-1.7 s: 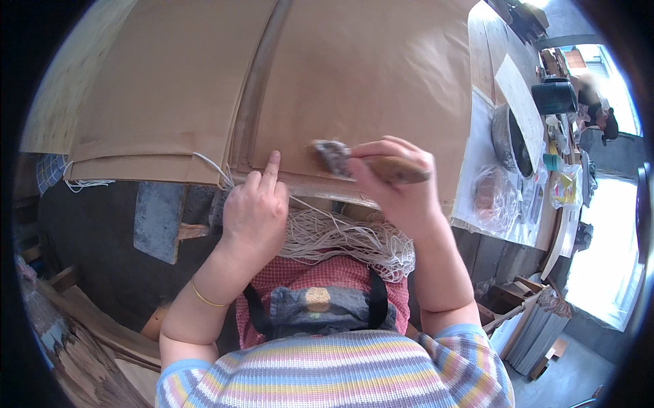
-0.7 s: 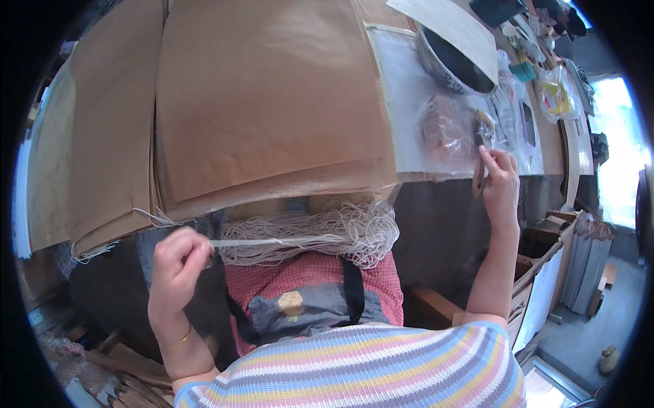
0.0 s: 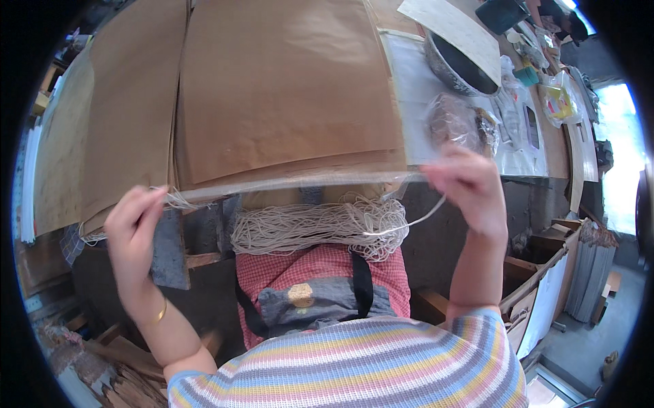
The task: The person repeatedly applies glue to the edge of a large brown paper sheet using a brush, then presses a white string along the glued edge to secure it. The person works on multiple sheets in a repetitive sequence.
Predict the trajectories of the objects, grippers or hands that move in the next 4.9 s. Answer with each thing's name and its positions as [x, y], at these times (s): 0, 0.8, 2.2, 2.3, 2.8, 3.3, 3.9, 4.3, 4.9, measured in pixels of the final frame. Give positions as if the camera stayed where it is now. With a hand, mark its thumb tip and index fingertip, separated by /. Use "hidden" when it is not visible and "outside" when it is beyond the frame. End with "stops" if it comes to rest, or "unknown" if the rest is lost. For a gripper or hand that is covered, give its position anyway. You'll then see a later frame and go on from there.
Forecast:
wooden-handled glue brush: [488, 138] [488, 138] [488, 138] [488, 138] [488, 138] [488, 138] [503, 153] [415, 173] [295, 129]
large brown paper sheet: [286, 82] [277, 77] [275, 51] [277, 48] [139, 96] [142, 107] [125, 135] stops
length of white string: [301, 182] [300, 143] hidden hidden [209, 179] [174, 193] hidden hidden hidden
length of white string: hidden hidden hidden hidden hidden hidden [286, 252] [304, 256] [278, 218]
left hand: [162, 201]/[165, 194] [212, 177]/[216, 160] [222, 175]/[183, 153] [212, 177]/[199, 168] [94, 223]/[100, 230] [74, 215]/[71, 217] [273, 270]/[272, 269] [259, 267]/[259, 265] [224, 202]/[224, 197]
right hand: [425, 180]/[417, 168] [379, 138]/[391, 133] [403, 130]/[403, 107] [421, 139]/[415, 114] [230, 154]/[227, 133] [209, 215]/[196, 185] [506, 163]/[506, 150] [427, 160]/[422, 157] [295, 121]/[306, 131]

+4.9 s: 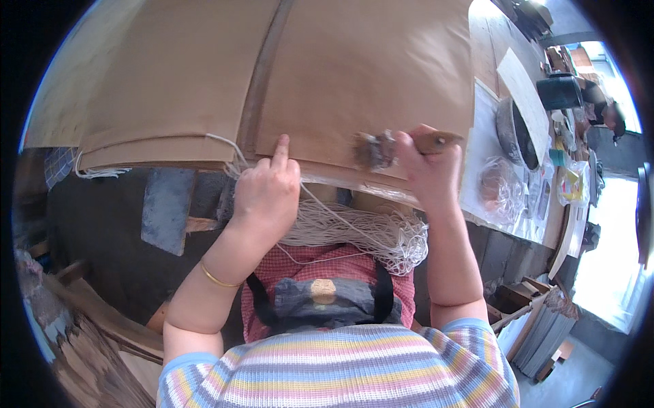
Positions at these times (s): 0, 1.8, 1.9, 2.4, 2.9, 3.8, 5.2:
wooden-handled glue brush: [407, 147] [518, 213] stops
large brown paper sheet: [368, 76] [368, 76] [368, 76] [368, 76] [367, 80] [370, 76] [371, 13]
length of white string: [337, 217] [402, 175] [383, 154] [360, 145] [367, 147] [250, 142] hidden
left hand: [281, 180]/[282, 175] [157, 121]/[157, 127] [175, 117]/[174, 121] [273, 155]/[285, 139] [283, 154]/[299, 135] [338, 169]/[341, 127] [283, 134]/[282, 138]
right hand: [401, 136]/[404, 148] [502, 217]/[504, 213] [483, 197]/[484, 193] [443, 183]/[458, 185] [438, 179]/[450, 180] [368, 167]/[380, 131] [436, 150]/[444, 115]

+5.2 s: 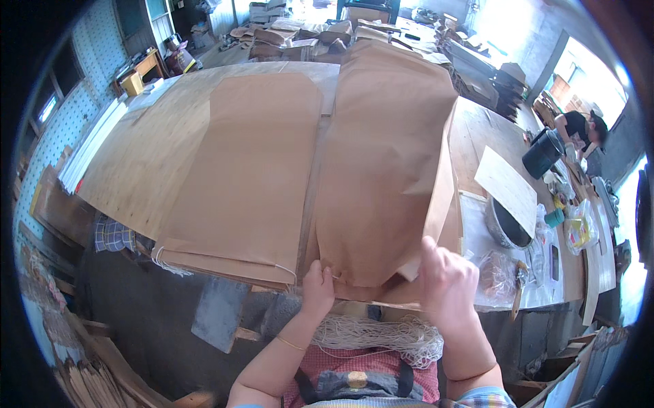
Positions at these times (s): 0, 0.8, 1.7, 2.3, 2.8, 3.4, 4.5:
wooden-handled glue brush: [519, 288] [519, 288] [519, 288] [519, 288] [521, 291] [535, 234] [399, 293]
large brown paper sheet: [380, 168] [360, 158] [248, 170] [254, 166] stops
large brown paper sheet: hidden [444, 122] [444, 122] [398, 196] [397, 235] stops
left hand: [327, 267]/[326, 270] [328, 277]/[327, 266] [152, 228]/[146, 222] [316, 236]/[301, 218] [328, 271]/[304, 232] [298, 270]/[282, 249] [299, 332]/[302, 330]
right hand: [426, 267]/[427, 244] [455, 255]/[450, 241] [309, 250]/[308, 246] [448, 269]/[456, 260] [524, 307]/[523, 293] [536, 228]/[536, 234] [391, 299]/[391, 288]

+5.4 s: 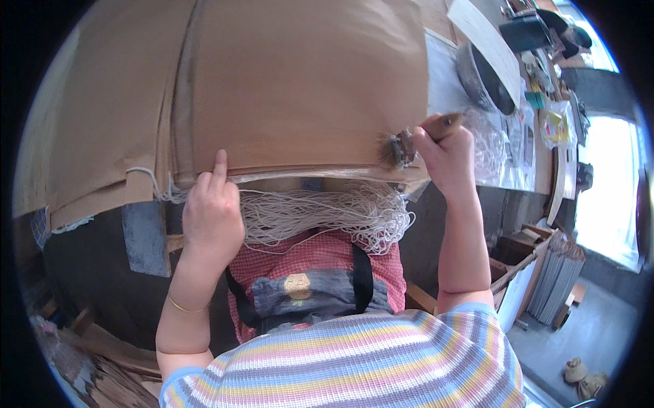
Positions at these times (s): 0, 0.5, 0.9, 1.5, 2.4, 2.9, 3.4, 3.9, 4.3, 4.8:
wooden-handled glue brush: [421, 139] [499, 165] stops
large brown paper sheet: [307, 82] [307, 82] [307, 82] [307, 82] [310, 69] [308, 63] [320, 44] [295, 8] [95, 62] [125, 69]
length of white string: [286, 196] [268, 199] [255, 289] [295, 136] [305, 141] [156, 186] [158, 187] [180, 168] [195, 155] [197, 191]
left hand: [226, 197]/[224, 199] [216, 201]/[214, 200] [194, 348]/[196, 338] [166, 146]/[163, 146] [223, 173]/[232, 146] [228, 139]/[216, 118] [254, 165]/[210, 117] [195, 175]/[191, 188] [50, 198]/[56, 202] [76, 202]/[70, 197]
right hand: [414, 130]/[419, 138] [496, 174]/[500, 159] [353, 265]/[343, 257] [405, 148]/[406, 144] [394, 153]/[387, 146] [383, 130]/[398, 104] [402, 142]/[423, 128] [418, 149]/[415, 135] [190, 144]/[185, 127] [322, 228]/[305, 209]

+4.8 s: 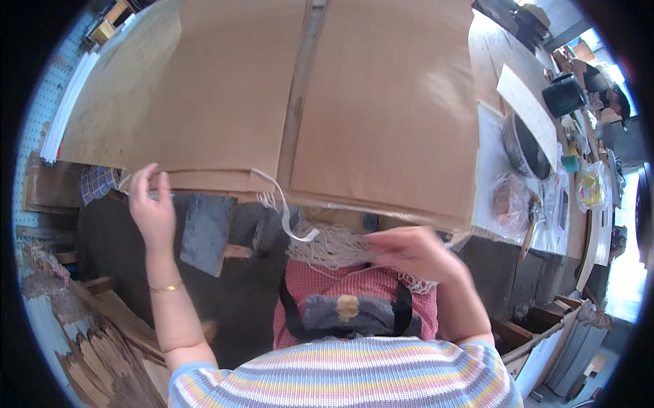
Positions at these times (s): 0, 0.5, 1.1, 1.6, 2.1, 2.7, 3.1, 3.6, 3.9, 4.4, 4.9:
wooden-handled glue brush: [531, 224] [547, 237] [406, 186] [468, 188] [542, 219] [534, 226] stops
large brown paper sheet: [386, 107] [386, 107] [386, 107] [386, 107] [386, 107] [386, 107] [386, 107] [386, 107] [397, 124] [392, 122] [399, 114]
length of white string: hidden [367, 272] [355, 241] [368, 229] [366, 233] [378, 266] [398, 186] [410, 188] [401, 185] [277, 161] [285, 175]
left hand: [162, 173]/[156, 167] [335, 281]/[336, 279] [292, 229]/[294, 229] [304, 211]/[310, 201] [302, 208]/[301, 203] [248, 228]/[250, 235] [282, 160]/[280, 159] [292, 180]/[312, 163] [313, 191]/[325, 174] [315, 161]/[307, 158] [332, 196]/[297, 146]
right hand: [382, 259]/[372, 240] [545, 240]/[551, 229] [397, 172]/[392, 180] [462, 175]/[467, 189] [537, 217]/[543, 208] [459, 284]/[456, 276] [454, 203]/[456, 199] [451, 210]/[469, 210] [447, 209]/[444, 199] [443, 186]/[455, 164] [451, 197]/[473, 184]

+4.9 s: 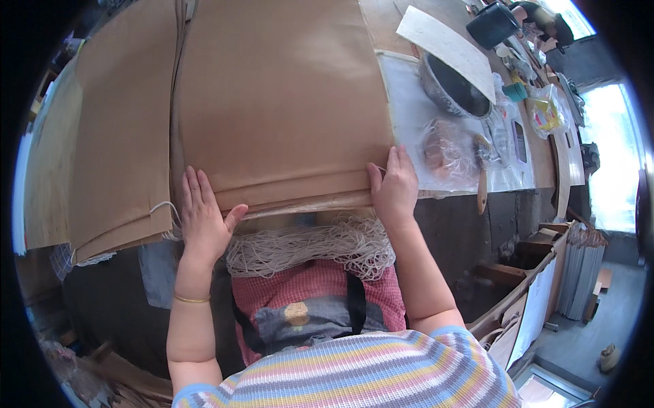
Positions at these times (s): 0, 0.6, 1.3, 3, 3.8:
wooden-handled glue brush: [482, 171] [482, 171] [482, 171] [384, 167] [264, 170]
large brown paper sheet: [281, 102] [247, 81] [132, 134] [124, 148] [124, 148]
length of white string: hidden hidden hidden [299, 271] [267, 234]
left hand: [245, 207]/[198, 170] [185, 224]/[182, 239] [65, 234]/[58, 235] [249, 287]/[246, 286] [225, 231]/[225, 224]
right hand: [374, 167]/[396, 146] [391, 171]/[385, 156] [270, 228]/[245, 205] [414, 167]/[413, 150] [281, 171]/[282, 165]

